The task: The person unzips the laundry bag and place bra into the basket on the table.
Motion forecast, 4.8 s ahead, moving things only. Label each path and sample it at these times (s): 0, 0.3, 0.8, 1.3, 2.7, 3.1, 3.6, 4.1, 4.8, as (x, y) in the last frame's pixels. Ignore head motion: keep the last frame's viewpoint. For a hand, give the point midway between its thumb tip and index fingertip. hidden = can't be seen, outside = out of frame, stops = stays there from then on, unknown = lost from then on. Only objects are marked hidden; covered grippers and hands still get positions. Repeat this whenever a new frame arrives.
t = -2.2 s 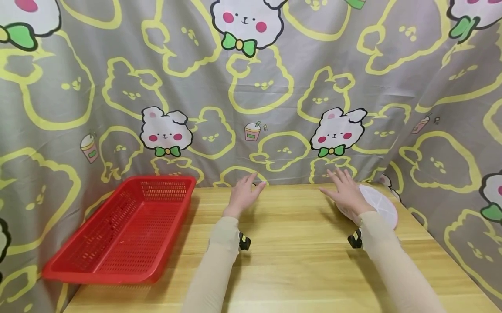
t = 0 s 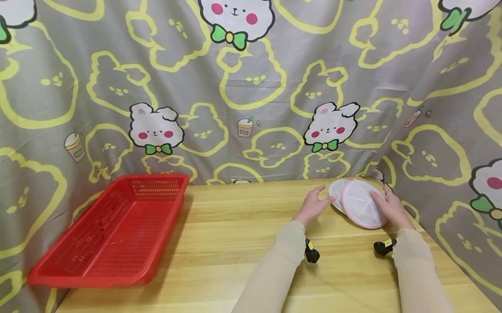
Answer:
round white mesh laundry bag with pink trim: (360, 203) (359, 203) (358, 204) (351, 204) (303, 203) (291, 205) (280, 208) (269, 212) (260, 216)
left hand: (333, 192) (339, 193) (341, 196) (335, 195) (283, 192) (269, 194) (257, 200) (247, 204) (238, 208)
right hand: (382, 189) (382, 190) (374, 191) (365, 191) (316, 190) unknown

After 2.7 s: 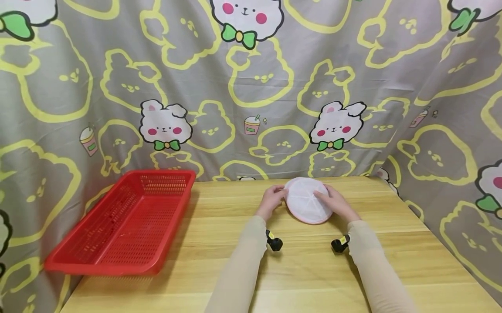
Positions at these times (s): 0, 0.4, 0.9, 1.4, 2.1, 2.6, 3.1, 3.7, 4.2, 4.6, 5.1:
round white mesh laundry bag with pink trim: (308, 200) (296, 202) (285, 205) (274, 209) (265, 212) stops
left hand: (288, 189) (274, 191) (263, 196) (253, 200) (244, 203) (238, 199) (236, 192) (243, 180) (252, 182) (257, 189) (257, 192)

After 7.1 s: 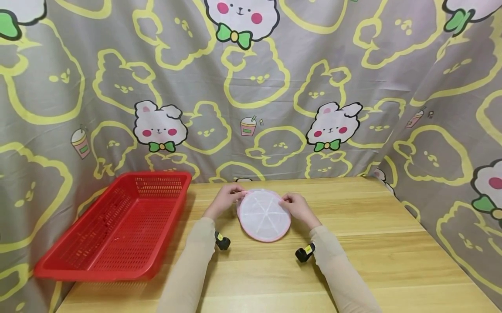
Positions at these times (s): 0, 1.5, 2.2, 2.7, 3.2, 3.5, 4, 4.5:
left hand: (246, 194) (239, 201) (237, 207) (239, 211) (237, 209) (236, 207) (236, 207) (236, 212)

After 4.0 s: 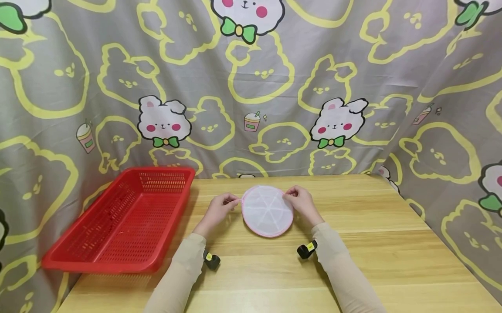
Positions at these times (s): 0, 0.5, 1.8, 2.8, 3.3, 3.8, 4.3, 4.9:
left hand: (239, 202) (239, 207) (244, 212) (240, 199) (241, 193) stops
right hand: (286, 196) (288, 195) (288, 192) (283, 186) (279, 186) (275, 189) stops

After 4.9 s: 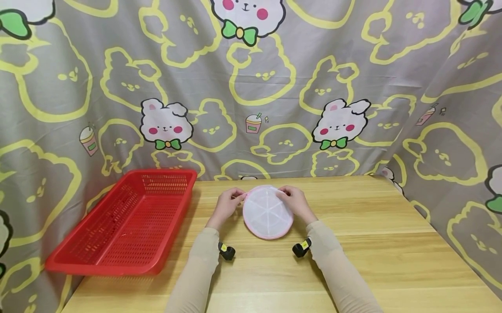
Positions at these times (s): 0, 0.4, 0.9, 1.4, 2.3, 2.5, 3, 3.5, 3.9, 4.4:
right hand: (278, 194) (279, 192) (280, 191) (282, 190) (286, 190) stops

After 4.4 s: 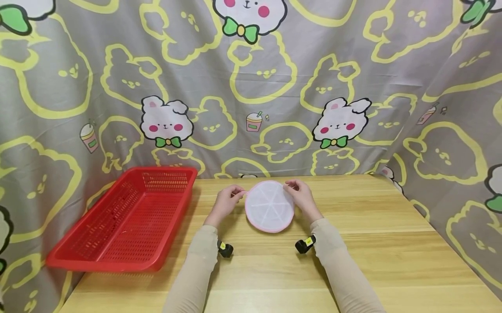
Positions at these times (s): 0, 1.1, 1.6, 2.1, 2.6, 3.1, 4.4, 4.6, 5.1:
left hand: (245, 193) (251, 185) (254, 185) (254, 187) (254, 188) (254, 189) (250, 191) stops

